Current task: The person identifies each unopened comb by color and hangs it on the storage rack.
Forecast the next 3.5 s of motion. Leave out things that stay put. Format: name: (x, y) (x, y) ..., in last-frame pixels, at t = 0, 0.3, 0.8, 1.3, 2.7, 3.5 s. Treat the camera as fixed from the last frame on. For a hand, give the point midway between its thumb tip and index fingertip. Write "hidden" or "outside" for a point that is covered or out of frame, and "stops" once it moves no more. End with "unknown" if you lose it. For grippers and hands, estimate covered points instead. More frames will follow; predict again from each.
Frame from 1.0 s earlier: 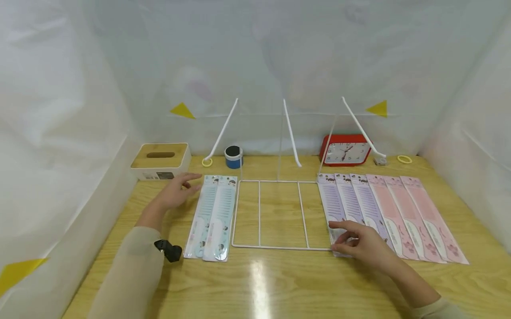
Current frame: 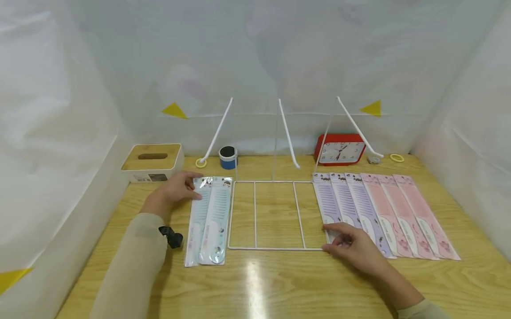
packaged light blue comb: (197, 221) (197, 226) (194, 230) (182, 228) (217, 194) (238, 150)
left hand: (205, 185) (198, 185) (188, 181) (168, 174) (197, 147) (220, 111)

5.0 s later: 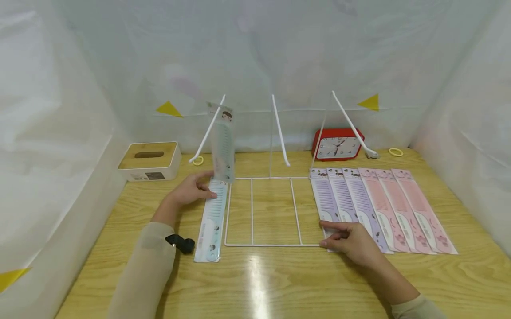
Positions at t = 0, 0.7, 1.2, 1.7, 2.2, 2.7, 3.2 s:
packaged light blue comb: (212, 220) (212, 246) (214, 228) (197, 229) (208, 202) (217, 166) (221, 160)
left hand: (218, 183) (212, 189) (202, 182) (175, 169) (188, 154) (204, 122) (206, 119)

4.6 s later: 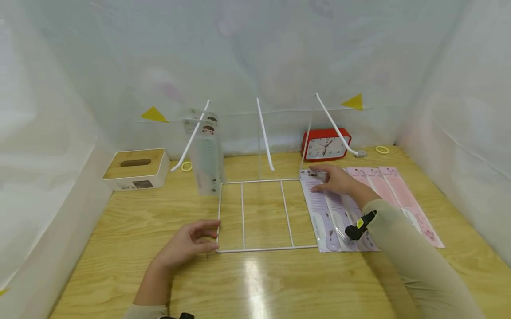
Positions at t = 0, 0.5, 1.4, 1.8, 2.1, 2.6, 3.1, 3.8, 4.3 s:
packaged purple comb: (319, 210) (320, 210) (327, 210) (325, 214) (326, 216) (294, 220) (274, 215) (260, 177) (257, 154)
right hand: (313, 179) (313, 179) (329, 161) (334, 161) (339, 165) (319, 183) (290, 166) (276, 139) (269, 111)

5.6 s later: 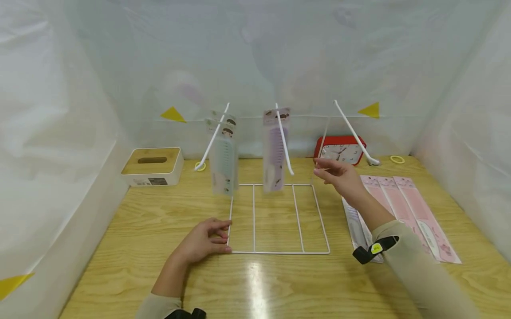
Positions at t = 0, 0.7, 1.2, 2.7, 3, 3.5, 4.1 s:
packaged purple comb: (354, 222) (354, 222) (358, 225) (297, 213) (293, 209) (288, 201) (279, 156)
packaged purple comb: (367, 232) (367, 232) (376, 226) hidden hidden (363, 200) hidden
right hand: (318, 165) (343, 182) (343, 176) (312, 182) (303, 171) (294, 157) (285, 116)

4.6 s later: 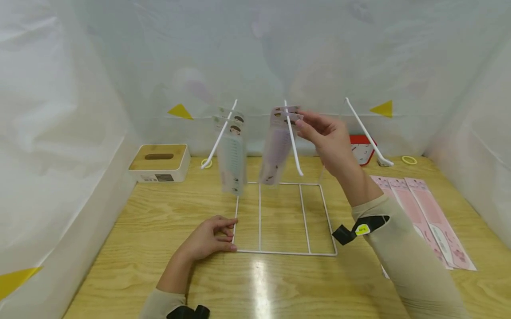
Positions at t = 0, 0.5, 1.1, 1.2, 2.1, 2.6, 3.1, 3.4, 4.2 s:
packaged purple comb: hidden (383, 235) (383, 235) (383, 235) (383, 238) (383, 234) (372, 235) (342, 234) (305, 218)
right hand: (300, 120) (325, 159) (353, 183) (357, 184) (362, 189) (375, 174) (380, 182) (356, 197) (315, 175)

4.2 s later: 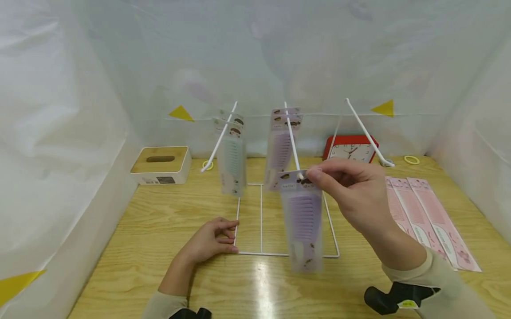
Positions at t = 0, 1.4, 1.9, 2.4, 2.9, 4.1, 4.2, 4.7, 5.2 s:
packaged purple comb: (303, 221) (288, 166) (280, 164) stops
packaged pink comb: (398, 213) (398, 213) (398, 213) (398, 213) (398, 213) (398, 221) (397, 223) (392, 227) (391, 225)
right hand: (314, 176) (300, 129) (308, 138) (330, 171) (357, 181) (380, 183) (377, 183) (382, 176) (398, 167)

